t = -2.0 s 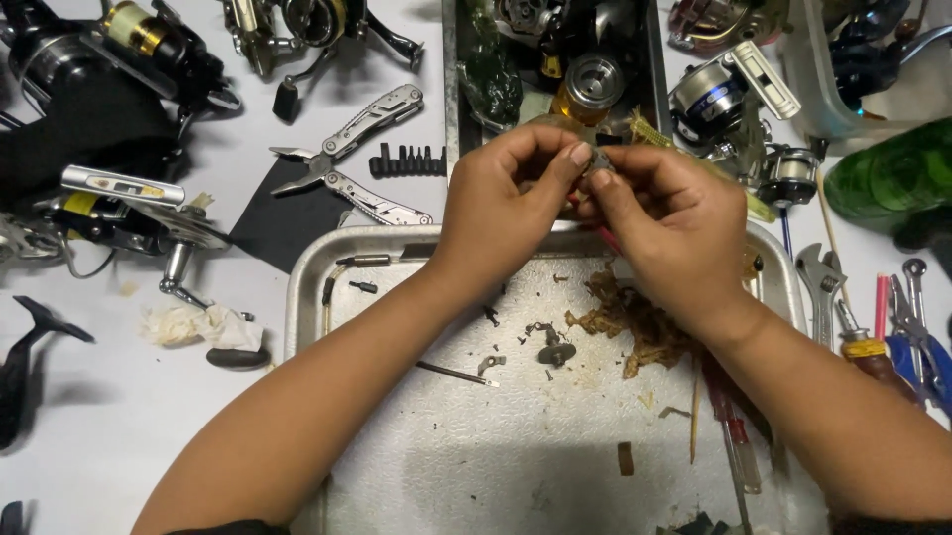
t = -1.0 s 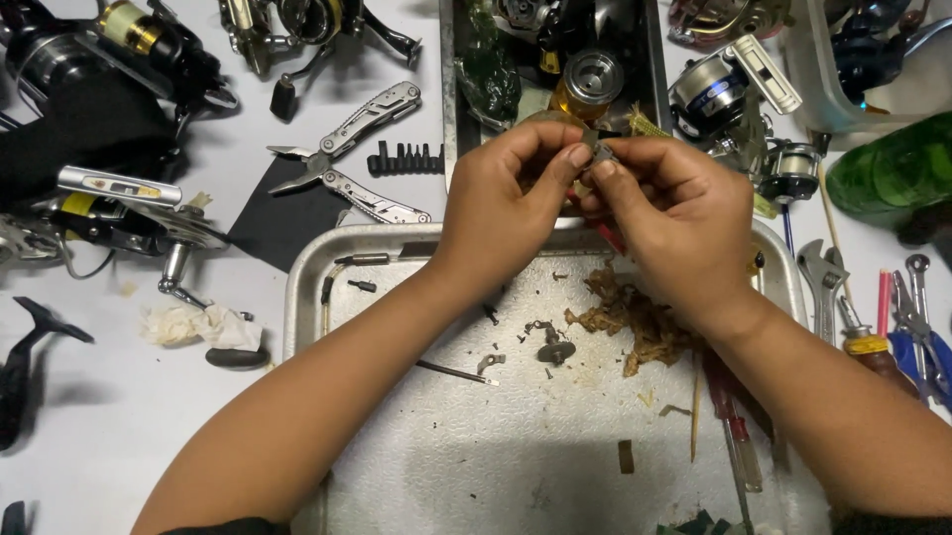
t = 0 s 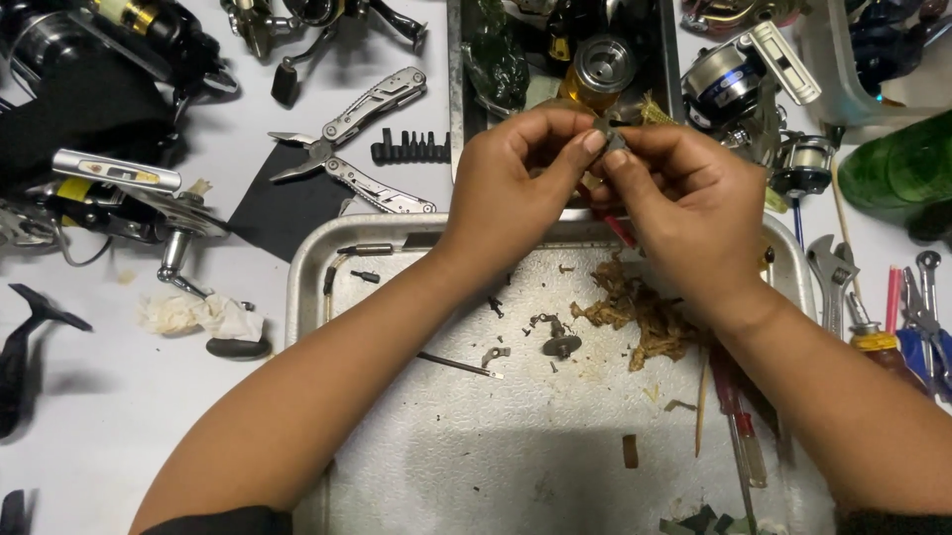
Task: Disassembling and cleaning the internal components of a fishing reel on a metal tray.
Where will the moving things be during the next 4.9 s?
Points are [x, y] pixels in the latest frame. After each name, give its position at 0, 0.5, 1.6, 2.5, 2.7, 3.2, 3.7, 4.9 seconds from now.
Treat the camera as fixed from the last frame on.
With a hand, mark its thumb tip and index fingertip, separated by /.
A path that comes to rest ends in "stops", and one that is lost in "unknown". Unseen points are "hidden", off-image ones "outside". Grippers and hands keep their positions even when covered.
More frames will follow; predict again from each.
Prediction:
small grey metal reel part: [616, 143] [612, 146] [610, 143] [613, 147] [610, 148] [628, 126] [625, 127] [606, 151]
left hand: [600, 142]/[602, 135] [598, 142]/[601, 137] [598, 139]/[596, 139] [597, 143]/[598, 144] [598, 136]/[597, 147] [579, 130]/[589, 118] [574, 124]/[579, 113] [594, 143]/[599, 135]
right hand: [605, 159]/[606, 146] [601, 156]/[602, 142] [601, 153]/[605, 138] [603, 157]/[603, 146] [598, 163]/[597, 154] [629, 141]/[624, 128] [626, 148]/[614, 126] [600, 167]/[599, 145]

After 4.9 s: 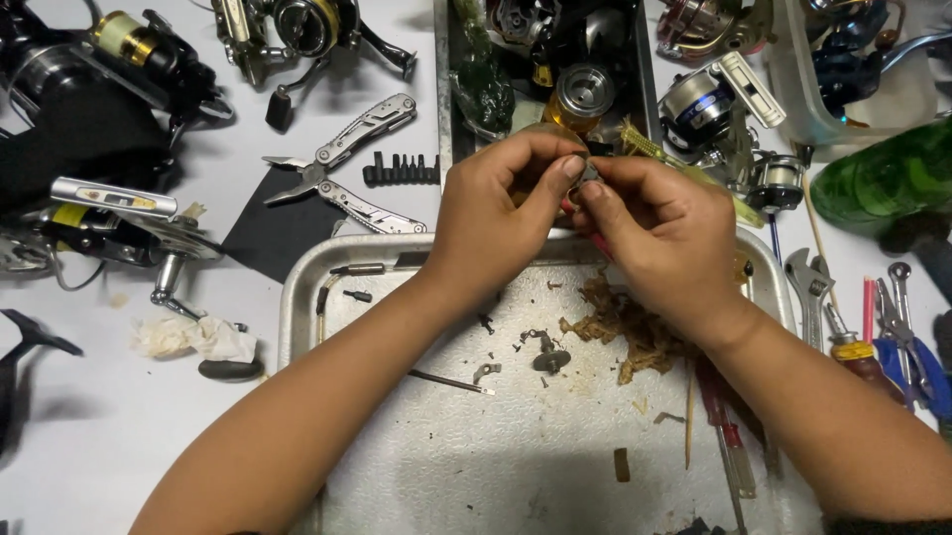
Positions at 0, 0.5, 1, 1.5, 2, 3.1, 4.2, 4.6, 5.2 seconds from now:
small grey metal reel part: [589, 174] [591, 163] [597, 164] [602, 158] [606, 152] [591, 169] [586, 178] [586, 175] [583, 182]
small strip of sandpaper: [582, 159] [568, 142] [571, 149] [571, 151] [576, 162] stops
left hand: [577, 167]/[582, 160] [551, 137]/[557, 140] [556, 149]/[562, 146] [561, 158]/[566, 159] [569, 175]/[574, 167] [582, 174]/[595, 116] [580, 174]/[603, 118] stops
right hand: [584, 189]/[583, 169] [595, 179]/[586, 158] [594, 188]/[599, 151] [604, 173]/[593, 134] [615, 164]/[612, 134] [596, 179]/[594, 148] [587, 193]/[587, 173] stops

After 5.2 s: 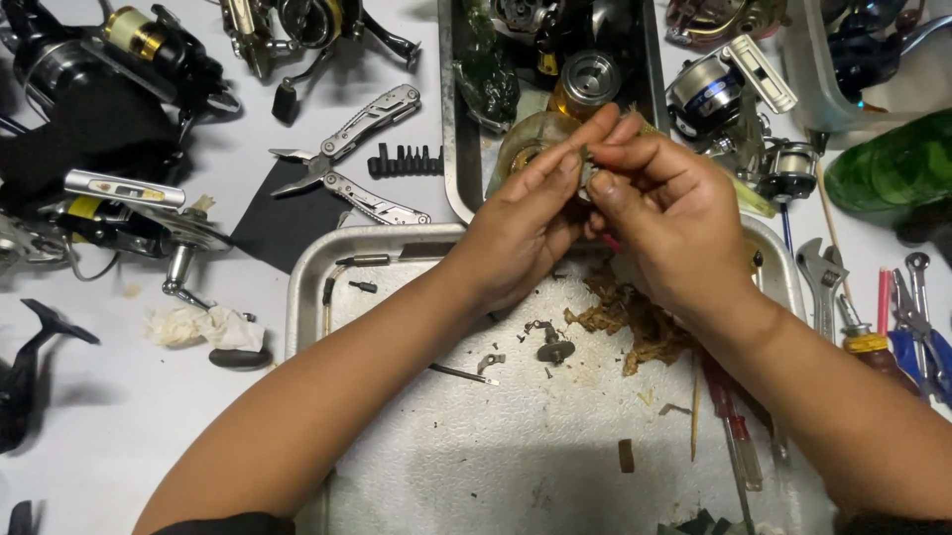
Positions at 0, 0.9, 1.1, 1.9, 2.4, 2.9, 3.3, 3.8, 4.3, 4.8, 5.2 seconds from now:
small grey metal reel part: [588, 172] [587, 171] [597, 163] [596, 162] [598, 156] [582, 176] [616, 151] [627, 133] [608, 136] [598, 146] [591, 154]
small strip of sandpaper: [583, 158] [582, 157] [589, 153] [588, 158] [589, 153] [575, 154] [571, 136] [578, 151] [571, 143] [575, 154] [578, 154]
left hand: [581, 161]/[610, 113] [582, 164]/[617, 124] [590, 167]/[618, 113] [596, 168]/[618, 104] [592, 165]/[617, 104] [575, 149]/[609, 95] [553, 126]/[583, 101] [567, 148]/[580, 132] [566, 154]/[571, 100] [567, 155]/[573, 124] [569, 159]/[575, 132]
right hand: [590, 186]/[591, 169] [592, 186]/[590, 165] [603, 173]/[599, 147] [605, 176]/[603, 146] [606, 166]/[604, 142] [589, 185]/[584, 159] [627, 155]/[611, 127] [636, 144]/[618, 111] [612, 158]/[613, 116] [599, 169]/[610, 139] [594, 172]/[608, 155]

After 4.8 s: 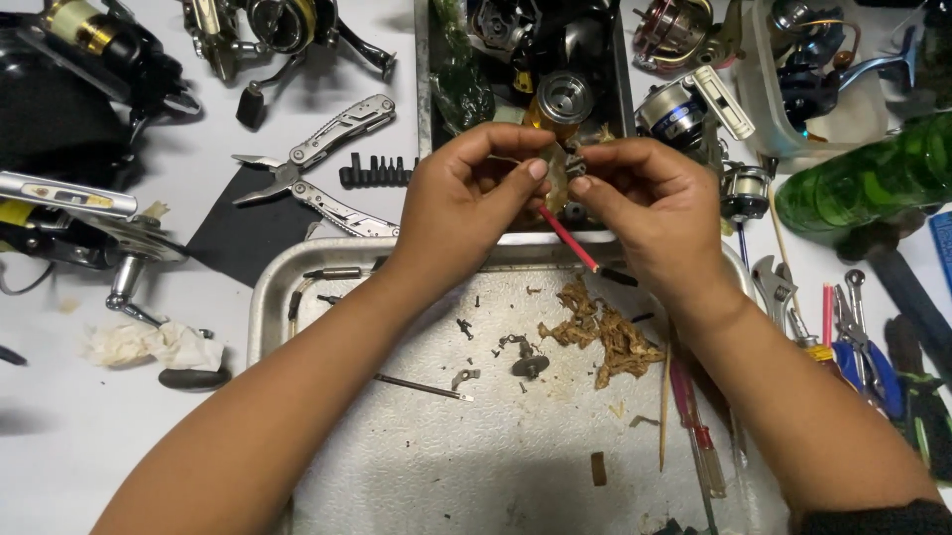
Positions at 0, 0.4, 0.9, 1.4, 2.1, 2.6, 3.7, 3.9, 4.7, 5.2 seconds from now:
small grey metal reel part: [574, 165] [568, 173] [568, 174] [562, 179] [560, 190] [559, 190] [555, 192] [552, 191] [558, 187] [559, 187]
left hand: [546, 174]/[551, 144] [548, 177]/[554, 151] [555, 179]/[562, 154] [555, 178]/[561, 168] [554, 178]/[563, 174] [554, 187]/[563, 178] [554, 177]/[574, 155] [552, 180]/[572, 154] [555, 176]/[579, 144] [555, 178]/[580, 144]
right hand: [575, 188]/[586, 159] [571, 191]/[584, 174] [571, 191]/[584, 177] [562, 191]/[573, 182] [565, 193]/[573, 184] [560, 198]/[565, 184] [558, 199]/[566, 187] [554, 202]/[562, 189] [561, 194]/[564, 181] [558, 196]/[565, 181]

